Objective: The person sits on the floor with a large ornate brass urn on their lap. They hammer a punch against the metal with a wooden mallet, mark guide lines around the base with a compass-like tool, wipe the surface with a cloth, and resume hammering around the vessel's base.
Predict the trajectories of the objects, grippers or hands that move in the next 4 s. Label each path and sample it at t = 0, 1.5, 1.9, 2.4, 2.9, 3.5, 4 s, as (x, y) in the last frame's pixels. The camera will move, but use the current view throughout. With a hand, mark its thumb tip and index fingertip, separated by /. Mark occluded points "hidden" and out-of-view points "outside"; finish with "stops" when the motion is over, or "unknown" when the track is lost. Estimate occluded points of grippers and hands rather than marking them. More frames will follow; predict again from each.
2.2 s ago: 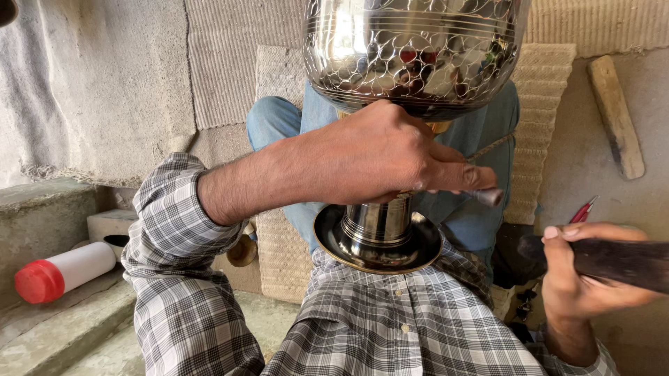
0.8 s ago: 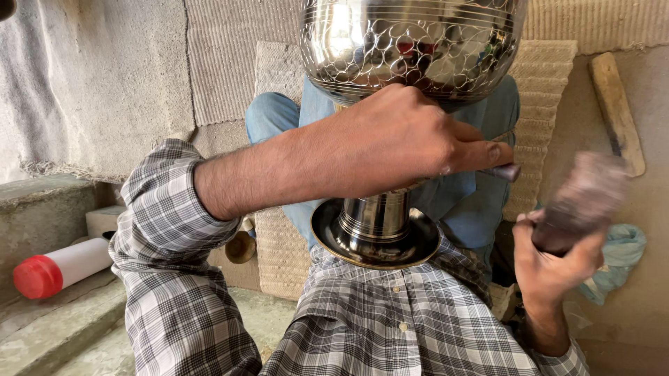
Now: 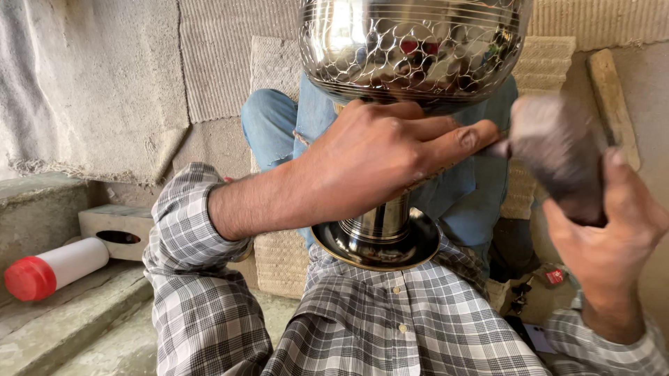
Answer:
dark wooden mallet: (562, 159) (510, 103) (615, 47) (576, 81) (583, 236) (616, 282) (595, 249)
metal punch with red band: (491, 149) hidden (375, 129) (423, 125) (441, 140) (485, 155) (471, 191)
left hand: (427, 156)/(489, 123) (396, 140)/(372, 115) (399, 140)/(372, 118) (410, 141)/(417, 112) (428, 150)/(466, 112) (447, 139)/(506, 130) (457, 183)/(517, 182)
right hand: (557, 190)/(597, 168) (600, 132)/(559, 86) (588, 129)/(566, 66) (600, 157)/(633, 72) (466, 199)/(570, 184) (561, 249)/outside (503, 216)/(580, 222)

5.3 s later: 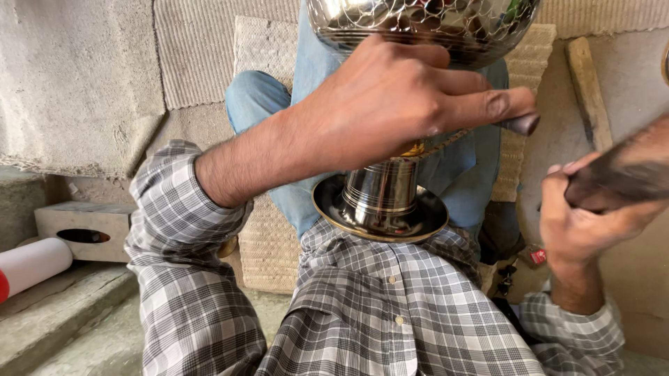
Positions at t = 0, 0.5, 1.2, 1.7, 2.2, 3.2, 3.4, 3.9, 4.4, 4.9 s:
dark wooden mallet: (625, 172) (552, 77) (544, 53) (636, 188) (627, 205) (597, 67) (522, 89) (547, 62) (596, 97) (641, 107)
metal punch with red band: (514, 123) (465, 103) (403, 77) (470, 97) (499, 144) (421, 91) (403, 94) (362, 102) (441, 85) (446, 83)
left hand: (456, 103)/(537, 85) (424, 90)/(449, 56) (413, 86)/(398, 39) (433, 98)/(477, 74) (456, 114)/(529, 117) (395, 99)/(404, 78) (379, 110)/(362, 102) (385, 118)/(369, 83) (435, 114)/(452, 60) (432, 101)/(453, 58)
right hand: (559, 179)/(646, 174) (608, 134)/(647, 82) (618, 98)/(626, 64) (656, 167)/(667, 157) (558, 164)/(621, 158) (633, 152)/(619, 99) (631, 139)/(585, 96) (612, 117)/(622, 43) (551, 145)/(626, 95) (566, 149)/(614, 114)

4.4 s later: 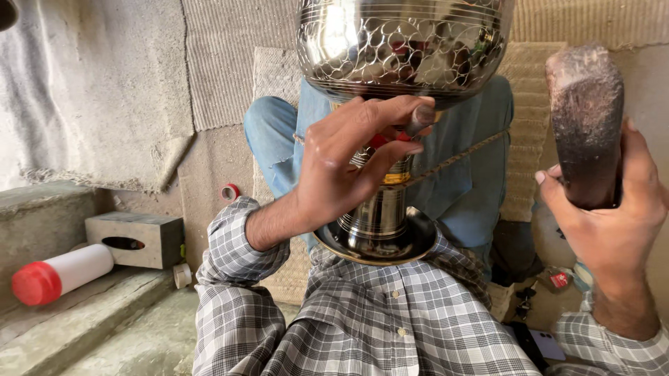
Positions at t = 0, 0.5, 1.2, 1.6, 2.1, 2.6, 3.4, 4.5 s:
dark wooden mallet: (587, 125) (639, 134) (535, 107) (534, 114) (619, 127) (574, 109) (555, 102) (627, 90)
metal punch with red band: (414, 124) (420, 121) (441, 122) (437, 127) (452, 143) (370, 122) (377, 139) (426, 123)
left hand: (413, 149)/(418, 105) (412, 136)/(422, 102) (416, 135)/(445, 97) (419, 138)/(450, 97) (417, 162)/(451, 121) (389, 130)/(381, 101) (400, 131)/(372, 117) (411, 127)/(422, 106)
right hand: (546, 171)/(614, 125) (563, 174)/(609, 141) (565, 154)/(569, 104) (561, 158)/(574, 130) (557, 164)/(598, 105) (566, 165)/(629, 101) (597, 163)/(605, 105) (605, 151)/(603, 98)

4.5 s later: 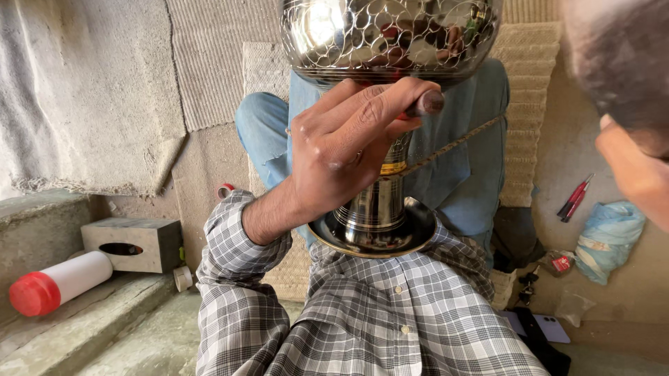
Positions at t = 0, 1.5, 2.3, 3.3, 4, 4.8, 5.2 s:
dark wooden mallet: (627, 63) (514, 125) (503, 119) (503, 119) (510, 131) (602, 140) (589, 126)
metal punch with red band: (420, 107) hidden (329, 131) (280, 145) (389, 170) (379, 174) (376, 169)
left hand: (405, 113)/(414, 88) (383, 127)/(382, 111) (320, 143)/(327, 125) (292, 151)/(283, 131) (390, 188)/(388, 150) (383, 188)/(389, 155) (382, 185)/(376, 139)
right hand: (606, 128)/(602, 74) (617, 150)/(605, 77) (512, 155)/(536, 128) (420, 215)/(418, 204) (500, 187)/(500, 152) (536, 209)/(571, 163) (521, 214)/(577, 148)

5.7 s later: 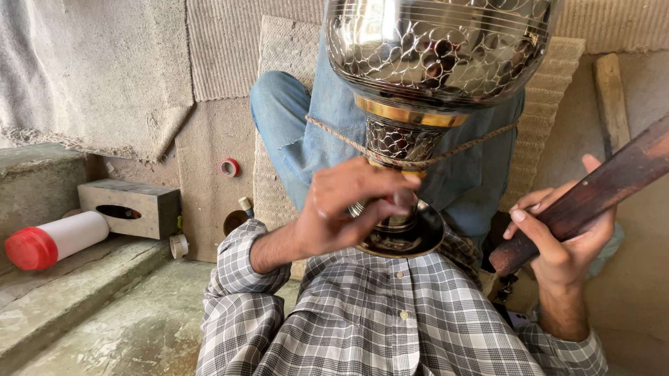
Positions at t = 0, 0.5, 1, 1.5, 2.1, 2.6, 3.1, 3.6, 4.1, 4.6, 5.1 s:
dark wooden mallet: (591, 196) (552, 158) (519, 159) (520, 141) stops
metal punch with red band: (401, 202) (418, 320) (428, 318) (261, 130) (280, 178) (288, 198) stops
light blue plastic bag with white handles: (608, 249) (608, 249) (608, 249) (608, 249) (593, 239) (623, 245) (580, 223) (592, 225) (564, 224) (567, 233) (581, 241)
left hand: (407, 205)/(418, 181) (405, 347)/(388, 344) (416, 341)/(422, 347) (268, 131)/(245, 111) (289, 172)/(279, 153) (251, 165)/(239, 157) (531, 254)/(575, 228) (613, 207)/(644, 199) (589, 191)/(626, 143) (567, 227)/outside (561, 231)/(652, 208)
right hand: (526, 212)/(590, 160) (503, 175)/(542, 152) (506, 166)/(528, 146) (542, 186)/(571, 166) (560, 222)/(632, 217) outside (643, 209)/(621, 223) (623, 202)/(605, 202) (587, 235)/(580, 213) (569, 239)/(564, 214) (552, 166)/(562, 171)

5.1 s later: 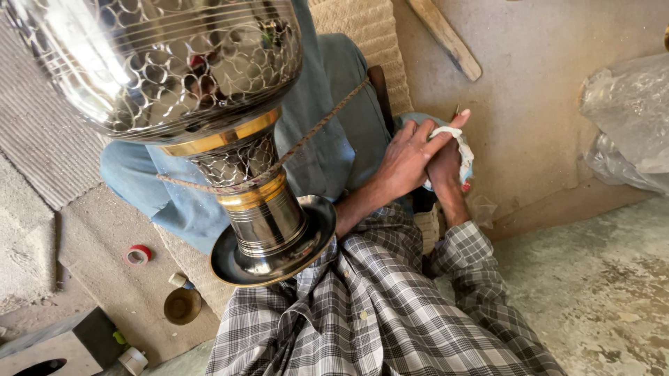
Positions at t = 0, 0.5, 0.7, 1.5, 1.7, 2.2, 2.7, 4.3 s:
light blue plastic bag with white handles: (456, 157) (451, 155) (450, 153) (431, 146) (446, 150) (439, 153) (444, 150) (477, 188)
left hand: (442, 155)/(488, 103) (443, 148)/(484, 97) (435, 149)/(480, 95) (442, 154)/(481, 123) (448, 148)/(474, 116) (443, 157)/(479, 84) (457, 154)/(468, 143) (281, 317)/(295, 301)
right hand: (405, 105)/(418, 104) (400, 111)/(408, 107) (399, 115)/(407, 107) (394, 118)/(402, 87) (392, 126)/(403, 103) (436, 141)/(441, 128) (438, 171)/(461, 131) (602, 144)/(569, 142)

